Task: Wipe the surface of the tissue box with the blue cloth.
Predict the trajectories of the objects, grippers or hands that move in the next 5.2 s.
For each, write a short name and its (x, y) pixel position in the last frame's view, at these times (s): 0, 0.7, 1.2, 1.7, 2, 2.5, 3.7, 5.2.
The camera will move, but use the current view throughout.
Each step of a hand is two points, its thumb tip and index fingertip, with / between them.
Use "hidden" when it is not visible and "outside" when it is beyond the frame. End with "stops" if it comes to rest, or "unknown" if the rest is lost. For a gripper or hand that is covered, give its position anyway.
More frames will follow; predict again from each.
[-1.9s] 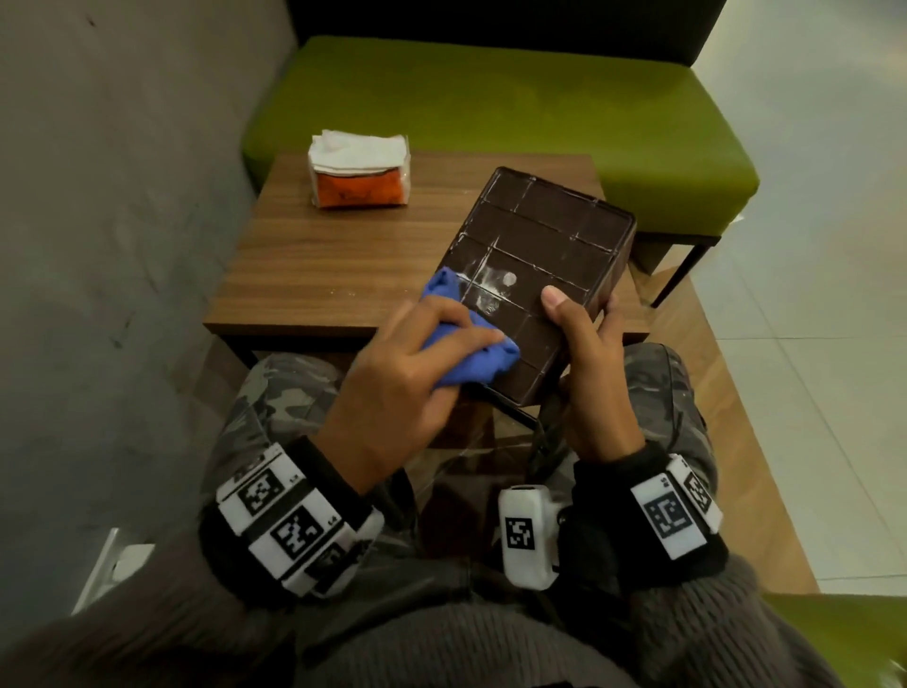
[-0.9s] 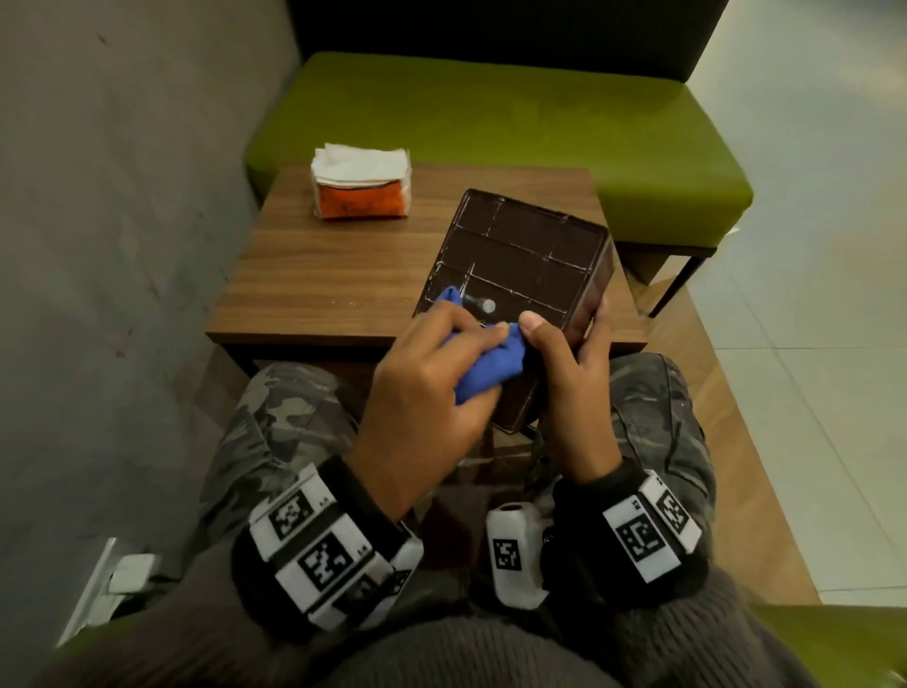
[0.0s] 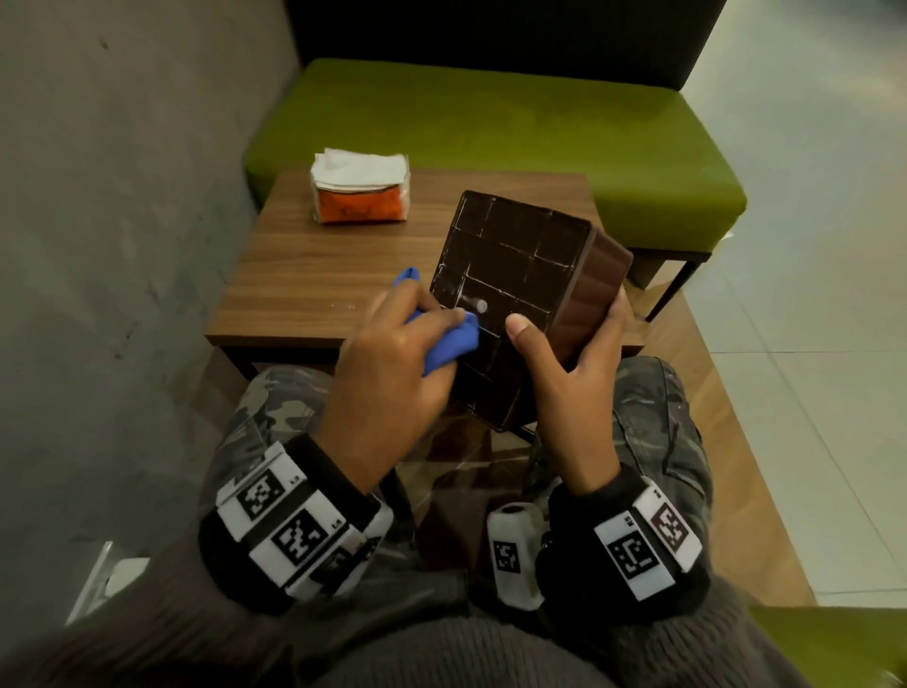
brown tissue box: (536, 308) (517, 315) (516, 314) (515, 316) (532, 312) (540, 319) (518, 332) (496, 312)
flat brown tissue box lid: (507, 302) (499, 313) (509, 313) (512, 314) (530, 309) (539, 317) (486, 334) (487, 313)
blue cloth: (442, 332) (460, 356) (431, 350) (427, 340) (429, 351) (435, 368) (426, 390) (480, 362)
left hand: (456, 348)/(461, 316) (474, 356)/(486, 312) (443, 353)/(456, 314) (453, 302)/(460, 266) (442, 338)/(454, 294) (442, 365)/(457, 328) (450, 368)/(448, 346) (510, 386)/(516, 328)
right hand: (512, 317)/(603, 274) (512, 315)/(575, 274) (532, 321)/(579, 268) (542, 323)/(561, 274) (560, 322)/(573, 273) (580, 316)/(579, 280) (514, 336)/(597, 268) (532, 284)/(547, 283)

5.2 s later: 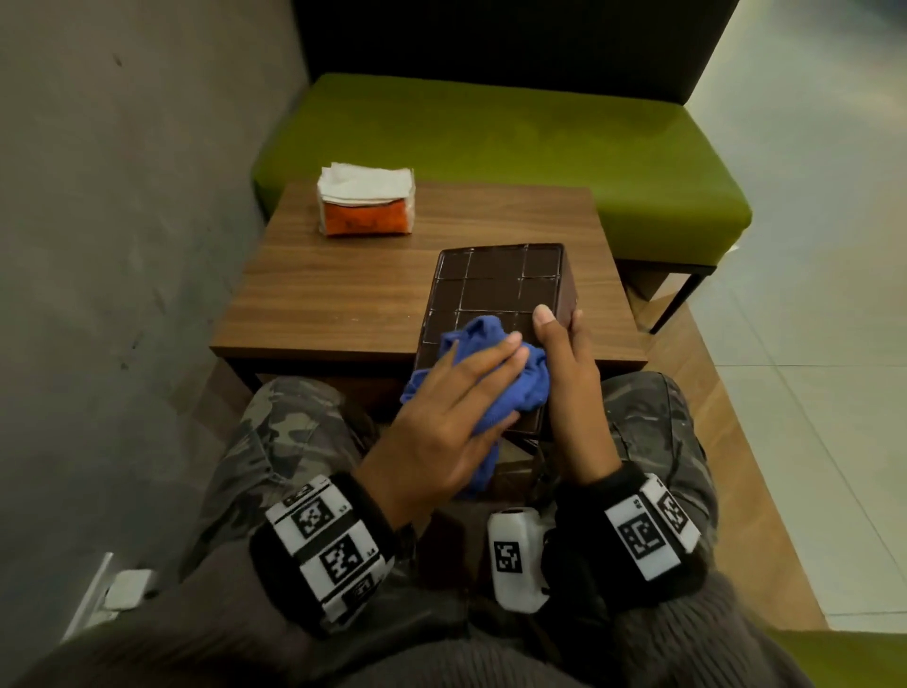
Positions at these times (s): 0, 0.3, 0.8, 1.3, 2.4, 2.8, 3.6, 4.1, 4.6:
brown tissue box: (499, 329) (511, 335) (513, 320) (484, 334) (500, 289) (457, 398) (554, 316) (523, 349) (523, 362)
flat brown tissue box lid: (490, 329) (497, 335) (510, 317) (474, 331) (498, 285) (457, 398) (552, 312) (530, 327) (523, 359)
blue cloth: (482, 380) (471, 294) (514, 378) (533, 299) (408, 371) (425, 274) (496, 349) (462, 303) (455, 271)
left hand: (513, 405)/(519, 346) (481, 252)/(470, 218) (529, 397)/(542, 345) (523, 327)/(534, 256) (441, 310)/(445, 292) (453, 342)/(458, 270) (465, 387)/(503, 319) (447, 334)/(463, 285) (467, 287)/(468, 234)
right hand: (535, 303)/(550, 299) (512, 308)/(552, 293) (538, 326)/(544, 325) (509, 344)/(544, 297) (502, 371)/(563, 301) (518, 374)/(510, 300) (574, 298)/(549, 307) (576, 333)/(529, 330) (568, 333)/(534, 337)

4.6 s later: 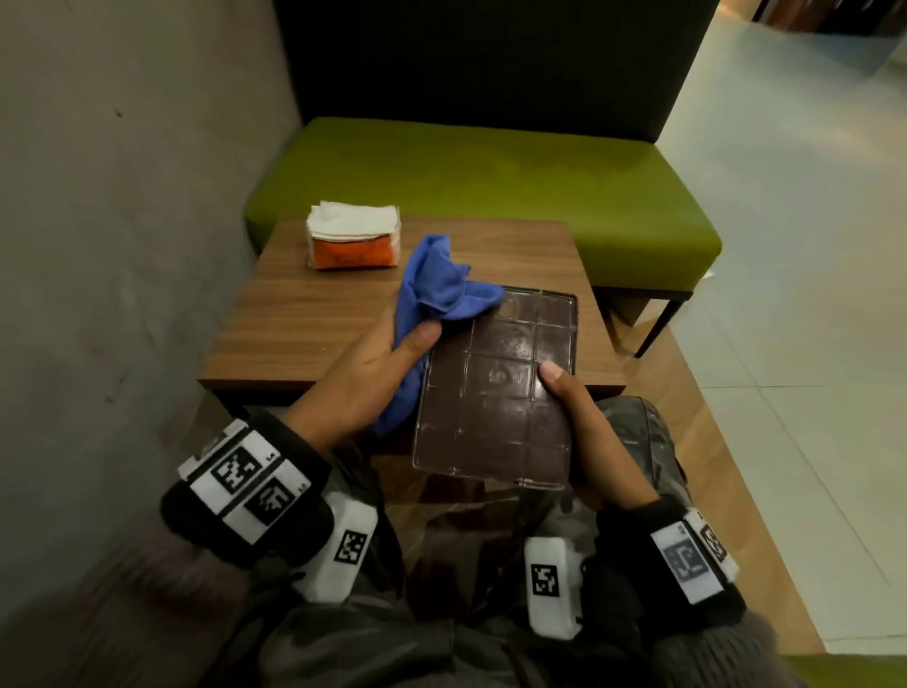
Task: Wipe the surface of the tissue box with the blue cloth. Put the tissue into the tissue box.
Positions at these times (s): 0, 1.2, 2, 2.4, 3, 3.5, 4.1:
brown tissue box: (499, 389) (526, 319) (525, 300) stops
flat brown tissue box lid: (499, 386) (526, 298) (525, 285) stops
blue cloth: (431, 305) (368, 316) (392, 298) (376, 274) (324, 242) (333, 308) (349, 303)
left hand: (441, 319)/(442, 271) (357, 287)/(378, 296) (414, 327)/(401, 278) (378, 275)/(367, 265) (289, 223)/(281, 211) (314, 355)/(324, 338) (363, 326)/(359, 289)
right hand: (539, 361)/(510, 364) (541, 286)/(541, 342) (404, 293)/(433, 320) (423, 272)/(428, 271) (361, 240)/(368, 221) (368, 348)/(349, 342) (395, 300)/(393, 270)

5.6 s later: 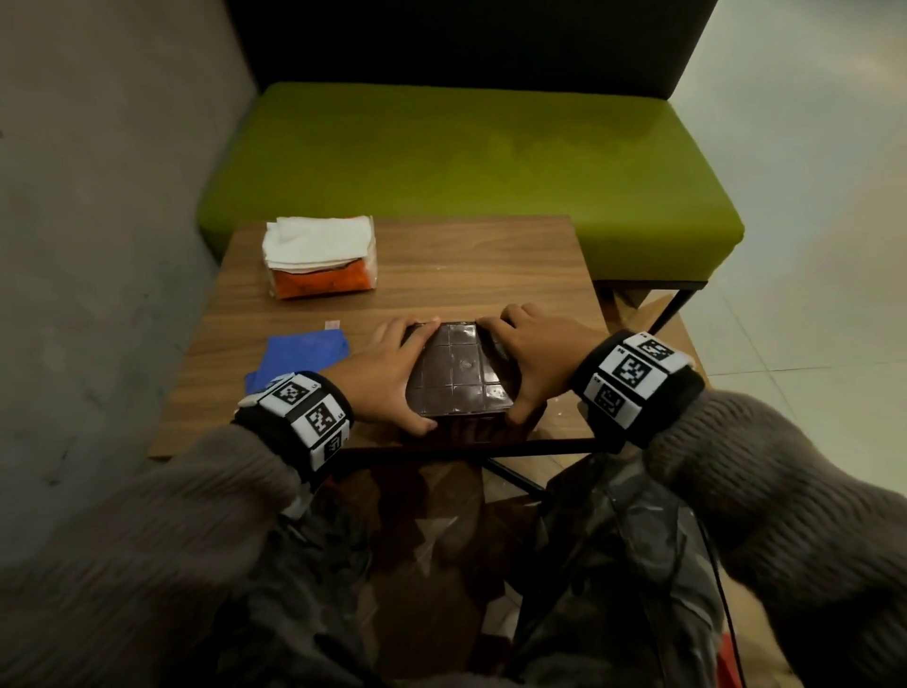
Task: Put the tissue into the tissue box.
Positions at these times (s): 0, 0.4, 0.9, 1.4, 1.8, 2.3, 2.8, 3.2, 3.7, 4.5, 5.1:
brown tissue box: (465, 386) (469, 386) (463, 374) (473, 362) (478, 343) (477, 338) (467, 325) (466, 322) (491, 326) stops
flat brown tissue box lid: (462, 369) (469, 355) (437, 276) (434, 238) (460, 273) (469, 275) stops
stack of white tissues: (317, 243) (317, 243) (317, 243) (317, 243) (317, 243) (317, 243) (329, 240) (329, 244) (335, 244) (308, 182) (424, 309)
left hand: (437, 426)/(439, 315) (417, 426)/(429, 315) (365, 280)/(368, 260) (392, 230)/(381, 230) (426, 273)/(418, 278) (319, 216)/(317, 214) (330, 261)/(329, 246) (329, 274)/(326, 254) (319, 264)/(317, 253) (287, 196)/(281, 182) (396, 317)/(408, 292)
right hand: (503, 418)/(482, 314) (511, 410)/(493, 313) (487, 376)/(520, 287) (510, 409)/(508, 399) (518, 389)/(517, 384) (495, 378)/(509, 359) (455, 378)/(458, 360) (459, 370)/(449, 366) (462, 375)/(453, 370) (459, 372)/(450, 365) (447, 294)/(430, 293)

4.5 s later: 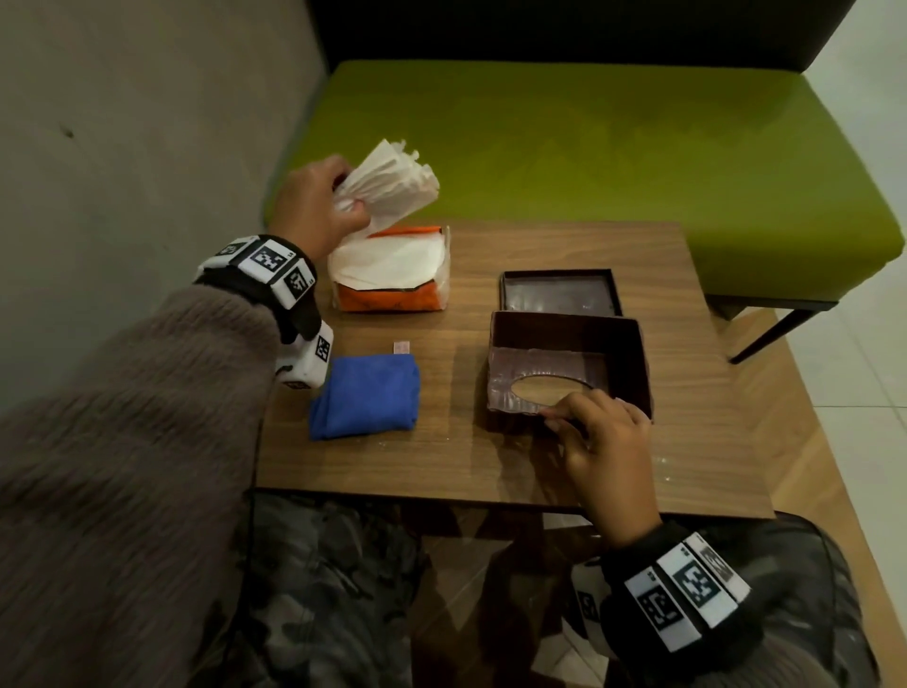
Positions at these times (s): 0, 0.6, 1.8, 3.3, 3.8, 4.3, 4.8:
stack of white tissues: (385, 187) (534, 374) (548, 407) (508, 458) (522, 439) (587, 348) (566, 365)
left hand: (362, 205)/(356, 188) (499, 383)/(508, 341) (496, 400)/(509, 380) (499, 415)/(494, 377) (504, 385)/(490, 353) (531, 303)/(544, 309) (517, 354)/(505, 322)
right hand: (551, 423)/(543, 417) (576, 369)/(534, 342) (549, 406)/(561, 366) (585, 396)/(534, 419) (552, 474)/(563, 413) (623, 349)/(637, 282) (596, 358)/(594, 317)

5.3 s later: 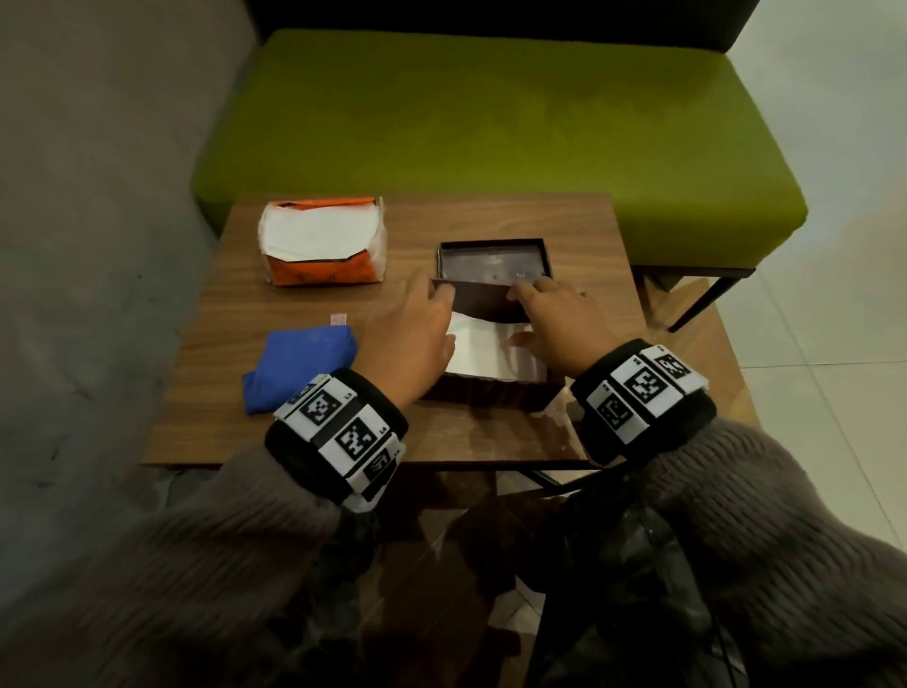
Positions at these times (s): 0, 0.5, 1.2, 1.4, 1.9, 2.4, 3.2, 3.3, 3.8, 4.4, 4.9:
stack of white tissues: (320, 231) (320, 231) (338, 230) (339, 235) (341, 231) (298, 190) (235, 113) (204, 87) (356, 330) (443, 420) (437, 412)
left hand: (454, 330)/(452, 285) (448, 360)/(441, 343) (327, 259)/(330, 239) (324, 273)/(331, 241) (324, 249)/(322, 243) (289, 177)/(279, 161) (195, 97)/(178, 96) (175, 75)/(160, 72) (353, 344)/(353, 295) (436, 402)/(441, 367) (434, 400)/(422, 355)
right hand: (514, 336)/(513, 294) (504, 358)/(505, 357) (404, 382)/(390, 343) (408, 373)/(410, 355) (410, 375)/(414, 366) (411, 374)/(413, 366) (410, 371)/(414, 338) (408, 367)/(415, 325) (417, 334)/(484, 277) (446, 392)/(507, 339) (458, 406)/(501, 330)

